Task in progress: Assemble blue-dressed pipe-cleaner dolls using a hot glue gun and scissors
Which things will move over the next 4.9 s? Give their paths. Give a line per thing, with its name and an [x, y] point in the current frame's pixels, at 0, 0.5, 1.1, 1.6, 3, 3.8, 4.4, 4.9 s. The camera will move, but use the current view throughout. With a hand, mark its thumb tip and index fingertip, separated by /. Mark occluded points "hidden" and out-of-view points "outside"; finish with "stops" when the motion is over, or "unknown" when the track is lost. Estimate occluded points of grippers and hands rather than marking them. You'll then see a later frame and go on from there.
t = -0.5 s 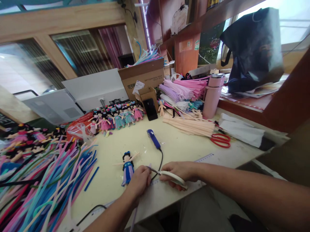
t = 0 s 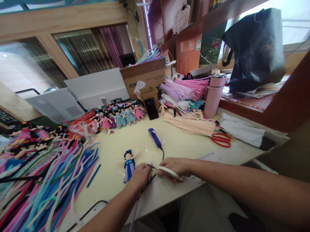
white-handled scissors: [165, 170] [166, 168] [170, 172] [171, 181] [168, 184] [169, 185] stops
long lilac pipe cleaner: [135, 210] [133, 211] [134, 216] [134, 218] [139, 212] [143, 214] stops
right hand: [153, 176]/[163, 176] [157, 173]/[163, 174] [159, 174]/[164, 177] [161, 187]/[165, 186] [164, 196]/[160, 184] [168, 201]/[162, 186] [167, 199]/[162, 184] [166, 198]/[163, 187]

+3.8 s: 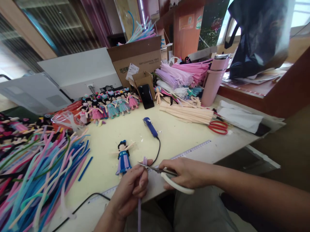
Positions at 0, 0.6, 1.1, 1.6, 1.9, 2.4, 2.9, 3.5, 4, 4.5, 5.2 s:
white-handled scissors: [167, 176] [166, 175] [168, 175] [163, 167] [160, 163] [159, 161] [161, 161] [180, 144] [189, 136] stops
long lilac pipe cleaner: [139, 206] [140, 207] [141, 207] [143, 202] [143, 197] [144, 197] [143, 198] hidden hidden hidden hidden
blue-dressed doll with blue hair loops: [123, 157] [123, 157] [123, 157] [123, 157] [123, 157] [123, 157] [123, 157] [123, 157] [123, 157] [120, 152] [107, 143]
left hand: [146, 166]/[152, 163] [146, 165]/[151, 162] [148, 165]/[152, 163] [144, 159]/[149, 157] [142, 159]/[147, 154] [142, 159]/[146, 155] [141, 158]/[144, 156] [109, 158]/[110, 161] [113, 149]/[109, 157] [113, 149]/[110, 148] [108, 134]/[107, 130]
right hand: [166, 191]/[159, 176] [165, 189]/[159, 174] [163, 188]/[160, 177] [157, 173]/[155, 174] [154, 169]/[154, 171] [152, 169]/[155, 170] [155, 173]/[157, 168] [178, 146]/[174, 141] [158, 144]/[156, 143] [122, 160]/[128, 152] [144, 130]/[149, 123]

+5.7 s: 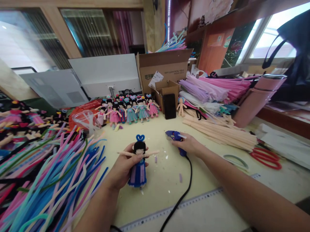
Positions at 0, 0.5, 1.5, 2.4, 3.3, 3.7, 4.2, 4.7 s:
white-handled scissors: [234, 162] [234, 162] [234, 162] [234, 162] [234, 162] [234, 162] [234, 162] [218, 157]
blue-dressed doll with blue hair loops: [139, 164] [142, 166] [137, 163] [138, 166] [144, 173] [145, 172] [139, 180] [138, 168]
small lilac pipe-cleaner snippet: [156, 159] [156, 159] [156, 159] [158, 153] [155, 150] [155, 150] [152, 152] [160, 159]
left hand: [145, 155]/[143, 146] [150, 156]/[149, 150] [143, 149]/[141, 148] [146, 153]/[144, 150] [155, 168]/[156, 158] [154, 166]/[154, 160] [150, 154]/[152, 155] [162, 160]/[158, 166]
right hand: [172, 143]/[174, 141] [171, 145]/[170, 147] [186, 160]/[194, 161] [160, 156]/[158, 152] [159, 153]/[155, 150] [159, 152]/[155, 149] [155, 154]/[152, 151] [225, 170]/[215, 162]

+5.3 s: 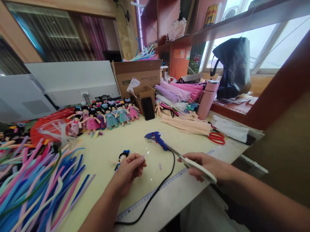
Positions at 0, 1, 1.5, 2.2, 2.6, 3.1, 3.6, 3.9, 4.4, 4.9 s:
white-handled scissors: [190, 163] [164, 176] [164, 173] [181, 165] [190, 145] [197, 147] stops
blue-dressed doll with blue hair loops: [121, 160] [121, 160] [121, 160] [121, 160] [121, 160] [121, 160] [121, 160] [128, 158] [139, 146] [140, 147]
small lilac pipe-cleaner snippet: [143, 157] [143, 162] [144, 162] [144, 160] [144, 157] [135, 152] [138, 148] [139, 147] [139, 134] [141, 135]
left hand: [146, 158]/[143, 164] [145, 164]/[143, 168] [147, 163]/[144, 168] [147, 160]/[145, 164] [146, 158]/[145, 161] [138, 152]/[138, 158] [118, 154]/[112, 169] [132, 163]/[127, 160] [139, 153]/[136, 144] [141, 154]/[139, 146]
right hand: [187, 173]/[179, 163] [159, 190]/[155, 179] [157, 180]/[156, 181] [178, 171]/[173, 163] [190, 149]/[187, 149] [138, 157]/[136, 155] [139, 152]/[140, 150] [139, 151]/[140, 149] [141, 138]/[139, 136] [142, 138]/[142, 138]

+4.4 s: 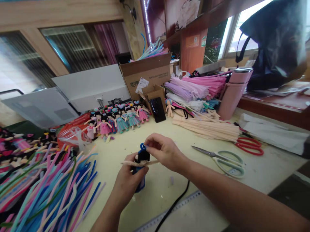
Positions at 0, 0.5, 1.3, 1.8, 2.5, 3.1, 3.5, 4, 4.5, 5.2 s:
blue-dressed doll with blue hair loops: [141, 169] [143, 168] [145, 169] [146, 172] [145, 172] [132, 170] stops
small lilac pipe-cleaner snippet: [145, 146] [147, 147] [148, 147] [146, 149] [145, 149] [148, 150] [143, 163] [141, 162] stops
left hand: [147, 166]/[144, 154] [149, 167]/[147, 157] [152, 170]/[150, 159] [154, 170]/[151, 160] [152, 170]/[151, 160] [139, 161]/[138, 160] [130, 158]/[124, 153] [139, 164]/[142, 167] [140, 164]/[143, 167] [138, 164]/[139, 172]
right hand: [148, 149]/[146, 148] [148, 149]/[149, 150] [148, 150]/[150, 146] [146, 149]/[145, 145] [149, 152]/[144, 150] [149, 148]/[149, 149] [143, 164]/[143, 164] [143, 161]/[142, 164] [144, 161]/[145, 164] [142, 162]/[144, 166]

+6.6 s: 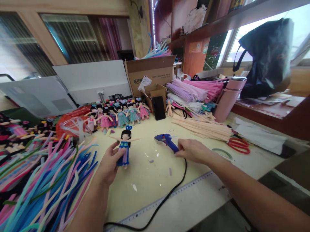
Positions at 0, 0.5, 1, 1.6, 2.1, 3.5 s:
blue-dressed doll with blue hair loops: [124, 148] [127, 150] [142, 145] stops
blue hot glue gun: [167, 141] [162, 131] [164, 135] stops
left hand: [127, 149]/[122, 143] [135, 152]/[131, 146] [144, 155]/[142, 150] stops
right hand: [176, 155]/[179, 151] [158, 138]/[158, 139] [158, 142]/[163, 145] stops

